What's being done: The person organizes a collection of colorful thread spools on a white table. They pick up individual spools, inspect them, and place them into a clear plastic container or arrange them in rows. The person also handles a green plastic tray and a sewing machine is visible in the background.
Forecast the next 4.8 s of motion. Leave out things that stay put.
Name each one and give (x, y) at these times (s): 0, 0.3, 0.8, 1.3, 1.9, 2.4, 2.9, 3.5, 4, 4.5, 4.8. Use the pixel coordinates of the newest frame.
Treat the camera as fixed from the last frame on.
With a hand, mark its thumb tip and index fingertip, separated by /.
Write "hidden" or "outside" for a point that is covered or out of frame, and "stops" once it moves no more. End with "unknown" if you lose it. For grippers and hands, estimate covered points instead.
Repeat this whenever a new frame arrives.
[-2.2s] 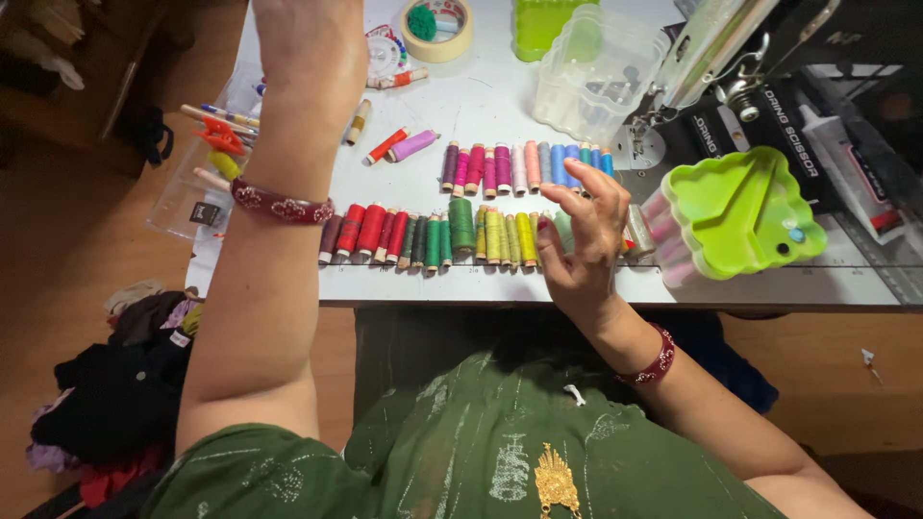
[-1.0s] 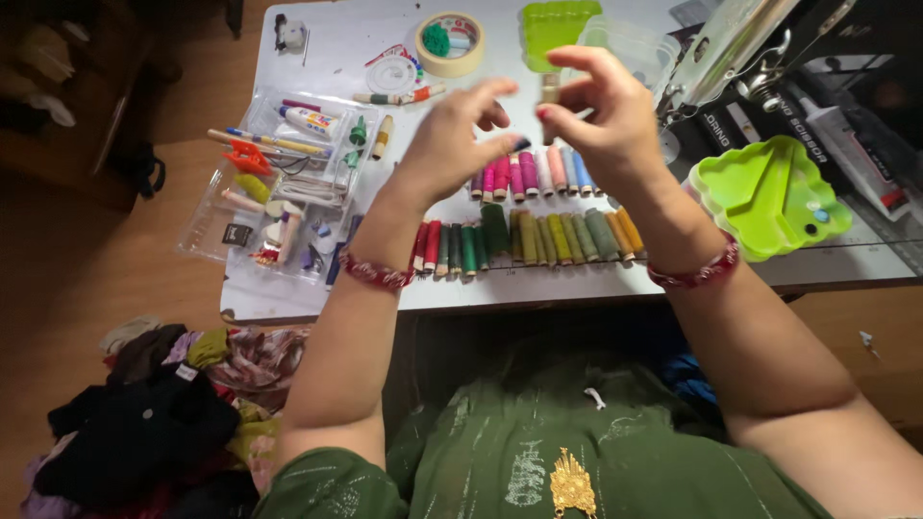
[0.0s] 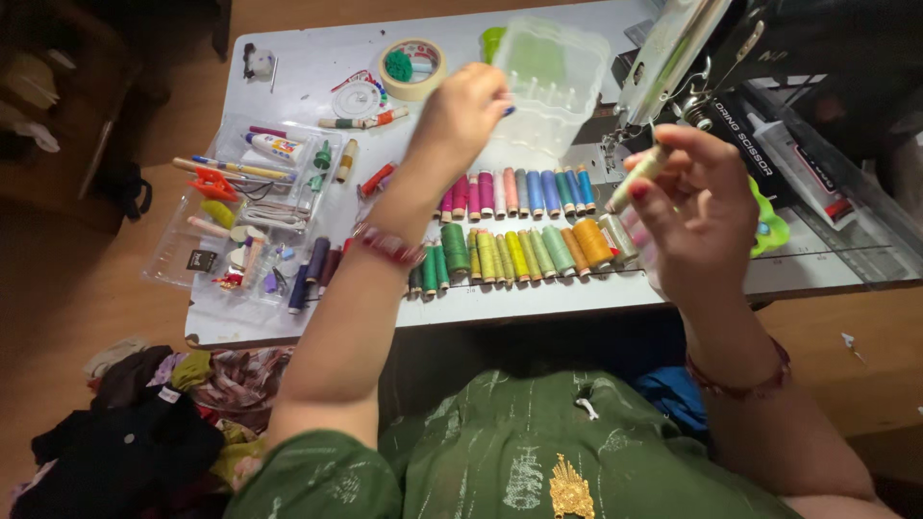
pale yellow-green thread spool: (637, 177) (688, 245) (556, 318) (546, 304) (547, 302) (534, 307) (523, 307) (520, 308) (533, 306) stops
clear scalloped plastic container: (545, 87) (522, 214) (551, 356) (538, 360) (536, 360) (527, 358) (499, 350) (497, 355) (513, 359) stops
light purple thread spool: (401, 181) (401, 181) (401, 181) (401, 181) (401, 181) (401, 181) (401, 181) (418, 166) (474, 116) (444, 99) (440, 148)
left hand: (510, 102)/(500, 94) (448, 280)/(432, 247) (483, 387)/(482, 360) (470, 377)/(485, 347) (543, 473)/(488, 323) (529, 452)/(490, 316) (497, 431)/(469, 292) (496, 434)/(475, 298) (490, 444)/(489, 325) (496, 440)/(492, 323) (504, 449)/(488, 318)
right hand: (637, 181)/(665, 137) (688, 257)/(730, 214) (577, 321)/(579, 303) (560, 308)/(561, 294) (557, 312)/(556, 298) (551, 271)/(552, 257) (455, 183)/(438, 177) (434, 163)/(407, 146) (458, 123)/(460, 103) (443, 109)/(443, 93) (431, 136)/(417, 124)

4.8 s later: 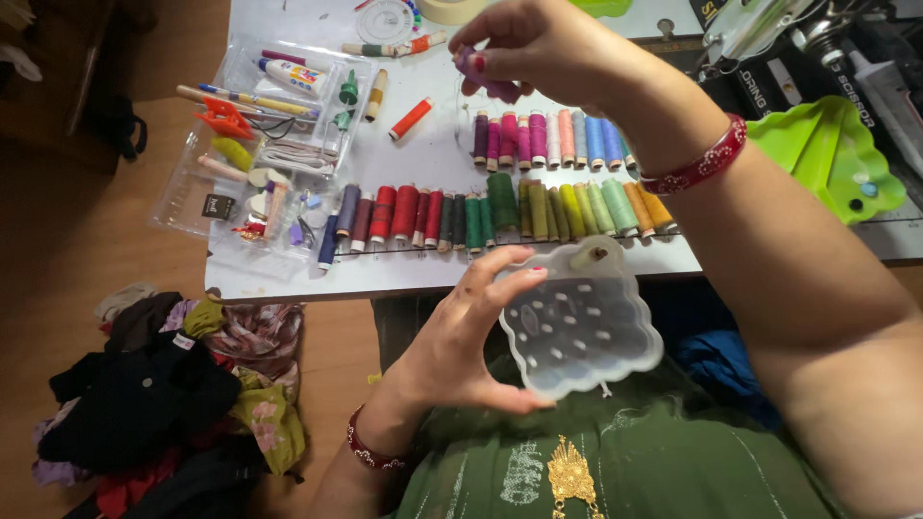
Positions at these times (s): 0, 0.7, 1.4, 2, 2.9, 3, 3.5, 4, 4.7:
pale yellow-green thread spool: (588, 258) (389, 46) (406, 66) stops
clear scalloped plastic container: (577, 317) (402, 83) (433, 109) stops
light purple thread spool: (487, 76) (496, 48) (497, 25) (557, 23) (670, 90) (670, 84) (693, 108) outside outside
left hand: (546, 410)/(540, 275) (418, 159)/(344, 98) (417, 101)/(382, 56) outside outside outside (539, 9)/(532, 20) outside (678, 60)/outside
right hand: (470, 63)/(452, 49) (498, 41)/outside (502, 30)/outside (548, 29)/outside (657, 89)/(658, 32) (655, 84)/(657, 25) (674, 104)/(672, 41) outside outside

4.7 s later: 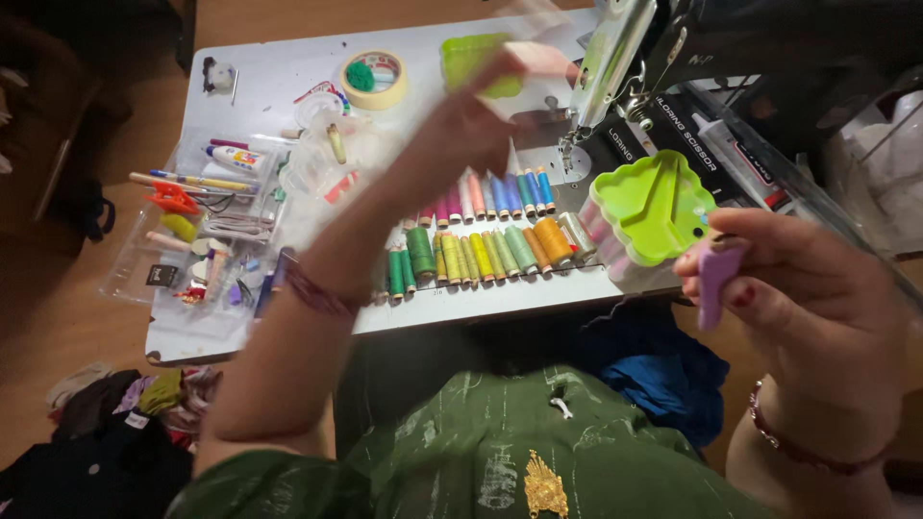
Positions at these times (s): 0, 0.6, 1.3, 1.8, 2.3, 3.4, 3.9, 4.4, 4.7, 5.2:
pale yellow-green thread spool: (336, 144) (336, 144) (336, 144) (336, 144) (336, 144) (336, 144) (336, 144) (336, 144) (333, 128) (324, 78)
clear scalloped plastic container: (335, 176) (335, 176) (335, 176) (335, 176) (335, 176) (335, 176) (335, 176) (335, 176) (344, 154) (336, 109)
light purple thread spool: (715, 283) (666, 240) (638, 288) (616, 322) (597, 253) (588, 311) (584, 279) (606, 248) (599, 247) (580, 233)
left hand: (532, 131)/(545, 55) (625, 324)/(639, 321) (608, 295)/(610, 285) (594, 287)/(598, 275) (581, 291)/(586, 282) (568, 294)/(573, 282) (508, 252)/(512, 247) (382, 213)/(267, 131) (383, 198)/(276, 125) (390, 169)/(253, 95)
right hand: (749, 286)/(729, 223) (693, 256)/(717, 234) (666, 288)/(675, 272) (646, 319)/(648, 301) (631, 283)/(634, 265) (628, 314)/(626, 293) (618, 297)/(616, 274) (636, 264)/(646, 247) (633, 261)/(641, 247) (611, 250)/(625, 236)

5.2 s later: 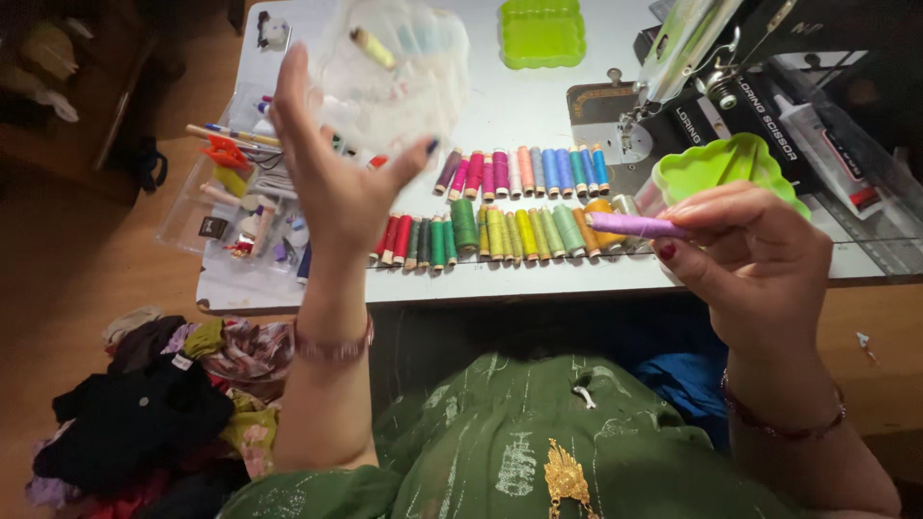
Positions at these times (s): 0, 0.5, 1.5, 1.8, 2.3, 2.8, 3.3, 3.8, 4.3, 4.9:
pale yellow-green thread spool: (374, 49) (433, 62) (412, 201) (466, 248) (462, 269) (576, 230) (437, 187) (356, 109) (390, 96) (381, 103)
clear scalloped plastic container: (387, 81) (434, 106) (321, 256) (378, 289) (388, 315) (511, 269) (386, 238) (350, 140) (399, 124) (391, 133)
light purple thread spool: (635, 225) (696, 219) (622, 301) (558, 338) (731, 306) outside outside (563, 159) (537, 106) hidden
orange-red thread spool: (378, 161) (378, 161) (378, 161) (378, 161) (378, 161) (378, 161) (378, 161) (378, 161) (378, 161) (484, 125)
left hand: (435, 147)/(304, 65) (463, 186)/(341, 84) (156, 347)/(164, 153) (229, 355)/(234, 135) (298, 412)/(241, 206) (434, 341)/(388, 158) (317, 326)/(242, 172) (386, 203)/(272, 112) (433, 154)/(355, 84) (381, 179)/(337, 139)
right hand: (667, 245)/(685, 231) (726, 238)/(746, 212) (606, 232)/(591, 246) (517, 297)/(494, 247) (711, 241)/(690, 246) outside outside (588, 171)/(579, 144) (547, 113)/(553, 105) (504, 136)/(505, 115)

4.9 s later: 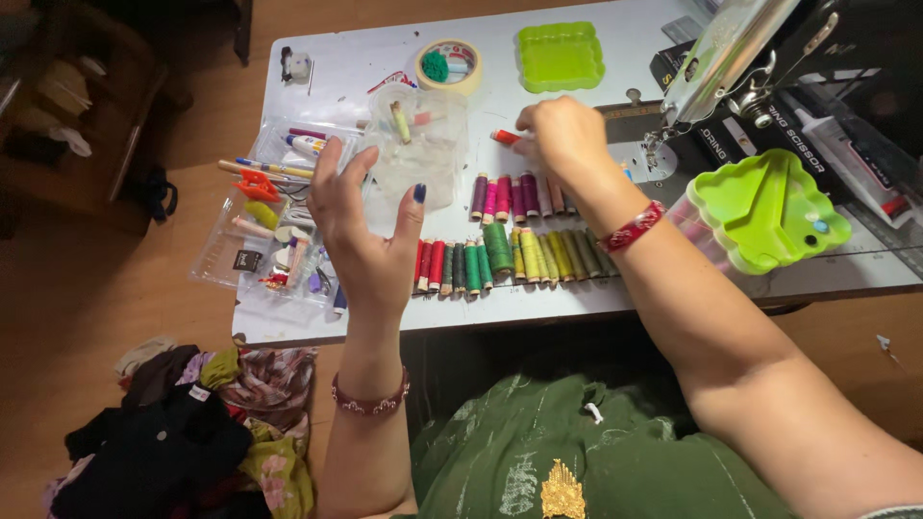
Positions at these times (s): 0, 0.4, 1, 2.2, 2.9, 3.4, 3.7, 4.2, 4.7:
orange-red thread spool: (511, 140) (503, 133) outside (857, 273) outside (844, 308) (763, 294) (742, 286) (719, 290)
left hand: (414, 196)/(372, 157) (459, 210)/(426, 142) (651, 288)/(666, 287) (698, 318)/(707, 303) (293, 315)/(286, 283) (684, 274)/(693, 250) (658, 290)/(670, 265) (643, 295)/(650, 271) (634, 303)/(640, 281)
right hand: (521, 149)/(522, 128) (517, 143)/(505, 125) (774, 208)/(766, 175) (746, 287)/(748, 272) outside (723, 295)/(741, 283) (704, 298)/(692, 278) (679, 284)/(659, 267) (674, 283)/(653, 273)

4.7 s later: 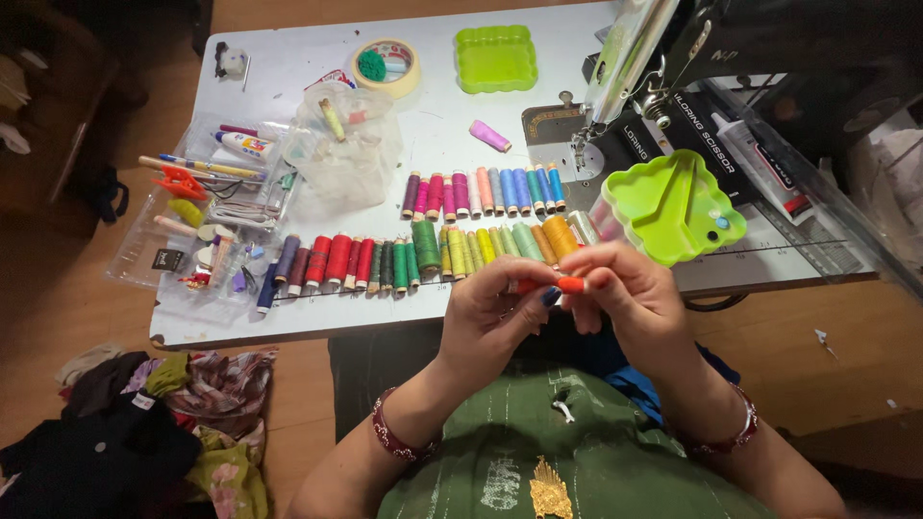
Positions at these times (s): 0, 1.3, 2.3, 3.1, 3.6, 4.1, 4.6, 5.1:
right hand: (586, 280)/(568, 270) (573, 291)/(562, 277) (570, 296)/(567, 284) (576, 282)/(560, 272) (580, 288)/(569, 269) (576, 293)/(568, 287) (576, 285)/(564, 270) (581, 286)/(571, 269)

